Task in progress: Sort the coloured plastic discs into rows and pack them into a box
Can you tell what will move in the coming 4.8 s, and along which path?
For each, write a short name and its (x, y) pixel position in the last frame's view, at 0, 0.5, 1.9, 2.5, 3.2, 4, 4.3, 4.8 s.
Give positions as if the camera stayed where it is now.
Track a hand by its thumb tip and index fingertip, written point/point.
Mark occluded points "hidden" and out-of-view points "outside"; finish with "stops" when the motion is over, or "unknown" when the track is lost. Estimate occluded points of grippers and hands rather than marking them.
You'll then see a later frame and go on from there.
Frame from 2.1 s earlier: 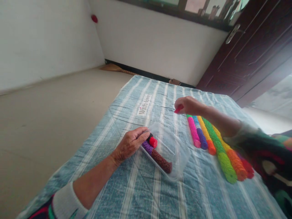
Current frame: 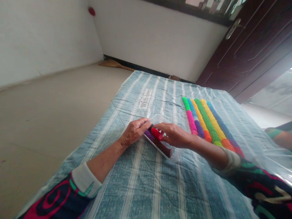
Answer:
left hand: (151, 124)/(153, 123) (150, 124)/(151, 123) (155, 118)/(148, 117) (173, 112)/(169, 110) (183, 115)/(180, 116) (187, 120)/(187, 119) (188, 120)/(189, 119) (188, 121)/(190, 122)
right hand: (162, 137)/(154, 134) (174, 136)/(168, 130) (200, 153)/(198, 159) (200, 150)/(196, 154) (192, 144)/(189, 146) (190, 142)/(188, 144) stops

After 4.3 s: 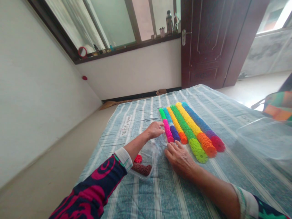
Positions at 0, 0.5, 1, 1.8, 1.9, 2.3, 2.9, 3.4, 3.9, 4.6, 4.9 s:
left hand: (164, 132)/(167, 129) (164, 132)/(168, 131) (164, 132)/(169, 131) (164, 130)/(166, 130) (164, 130)/(166, 130) (164, 129)/(166, 130) (165, 130)/(167, 132) (165, 130)/(168, 132) (166, 131)/(166, 134) (169, 132)/(169, 133) (172, 137)/(170, 133)

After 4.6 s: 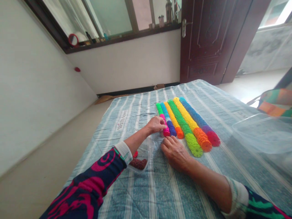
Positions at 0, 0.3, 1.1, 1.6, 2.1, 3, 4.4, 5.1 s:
stack of pink plastic discs: (166, 131) (166, 131) (166, 130) (162, 127) (144, 142) (144, 152) (144, 156) (143, 155)
left hand: (165, 128)/(165, 128) (168, 132)/(166, 128) (166, 133)/(165, 131) (163, 130)/(161, 127) (145, 144)/(146, 139) (145, 154)/(145, 152) (144, 156)/(143, 156) (144, 156)/(143, 153)
right hand: (164, 149)/(164, 150) (164, 149)/(164, 150) (164, 148)/(164, 150) (164, 148)/(164, 151) (166, 149)/(166, 153) (169, 150)/(167, 154) (168, 150)/(168, 153) (144, 152)/(135, 149)

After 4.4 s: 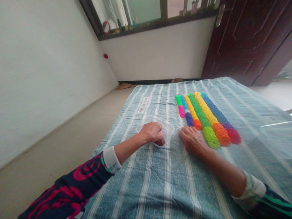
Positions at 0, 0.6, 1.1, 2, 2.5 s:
left hand: (161, 135)/(159, 135) (161, 134)/(160, 133) (161, 135)/(159, 134) (155, 132)/(155, 131) (151, 133)/(158, 133)
right hand: (183, 135)/(182, 138) (165, 129)/(157, 125) unknown

